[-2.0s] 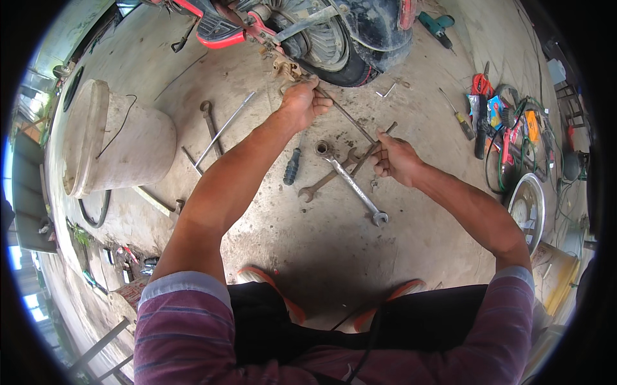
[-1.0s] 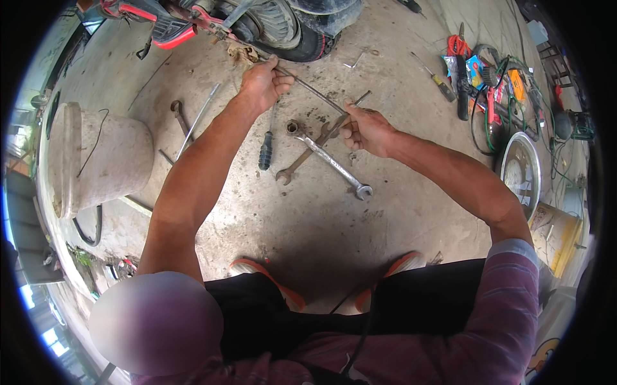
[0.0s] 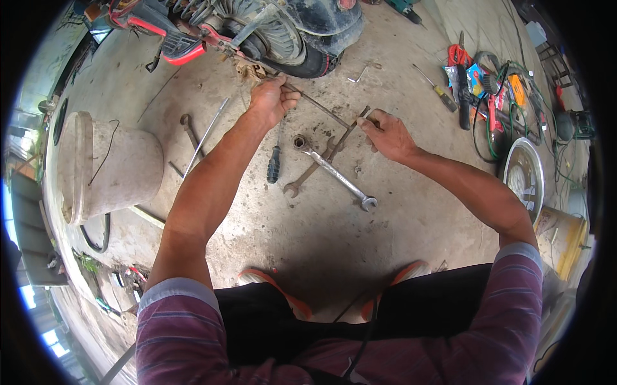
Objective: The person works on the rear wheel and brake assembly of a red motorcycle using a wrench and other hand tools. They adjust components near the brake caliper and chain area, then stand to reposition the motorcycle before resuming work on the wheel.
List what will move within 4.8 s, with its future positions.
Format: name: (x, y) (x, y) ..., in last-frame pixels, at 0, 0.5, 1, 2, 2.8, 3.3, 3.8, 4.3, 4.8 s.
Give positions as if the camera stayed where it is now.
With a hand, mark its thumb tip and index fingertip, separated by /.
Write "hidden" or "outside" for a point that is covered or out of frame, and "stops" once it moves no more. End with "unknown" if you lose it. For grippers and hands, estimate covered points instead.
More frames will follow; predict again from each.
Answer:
dark T-handle socket wrench: (322, 108) (327, 101) (316, 175) (205, 154) stops
red and black electric motorcycle: (251, 29) (251, 29) (251, 29) (251, 29) (251, 29) outside outside (133, 62) (131, 60)
left hand: (283, 77)/(290, 81) (283, 74)/(288, 79) (300, 128)/(302, 137) (251, 167)/(253, 166) unknown
right hand: (360, 123)/(368, 128) (356, 108)/(346, 127) (360, 199)/(366, 214) (345, 92)/(353, 81) (461, 204)/(456, 196) (466, 131)/(469, 138) (375, 33)/(380, 40) (326, 70)/(346, 99) (321, 72)/(327, 105)

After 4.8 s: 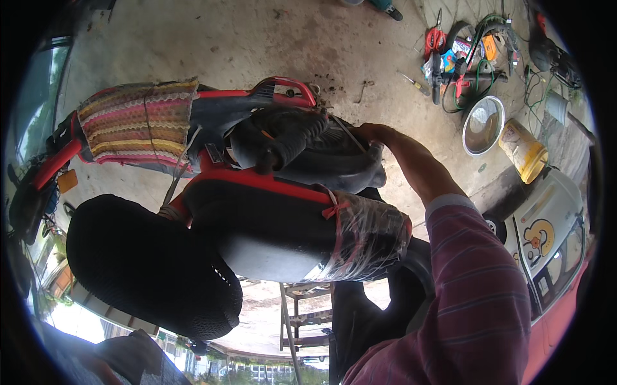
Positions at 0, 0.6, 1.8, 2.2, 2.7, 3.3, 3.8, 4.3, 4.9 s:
red and black electric motorcycle: (207, 188) (209, 190) (209, 185) (202, 174) (181, 152) (154, 240) (158, 259) (174, 321) outside
left hand: (80, 334)/(80, 333) (79, 330)/(78, 329) (74, 326)/(73, 325) (72, 324)/(70, 322) (68, 308)/(67, 307) (62, 307)/(64, 312) (60, 306)/(59, 311) (97, 310)/(86, 311) (277, 338)/(275, 334)
right hand: (345, 130)/(351, 140) (347, 133)/(350, 142) (350, 132)/(357, 138) (385, 97)/(396, 111) (453, 145)/(451, 154) (454, 331)/(468, 317) (460, 320)/(470, 306) (463, 321)/(470, 307) (452, 338)/(474, 317)

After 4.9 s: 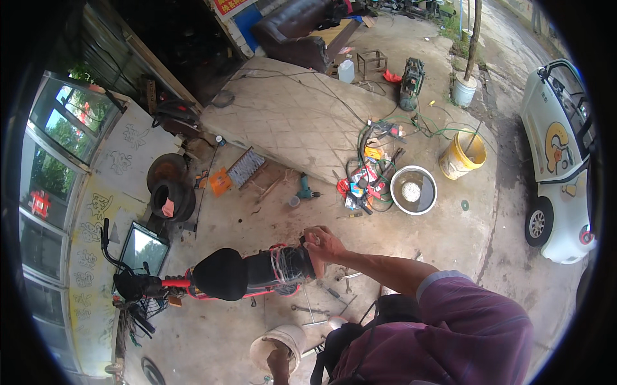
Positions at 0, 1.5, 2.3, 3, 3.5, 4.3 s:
red and black electric motorcycle: (228, 275) (256, 273) stops
left hand: (285, 352)/(286, 352) (301, 333)/(300, 331) (298, 326)/(296, 325) (306, 338)/(308, 336) (309, 372)/(309, 372) (287, 341)/(287, 336)
right hand: (309, 246)/(309, 233) (427, 334)/(428, 336) (427, 333)/(422, 331) (428, 334)/(421, 335) (429, 332)/(423, 333) (435, 327)/(430, 327)

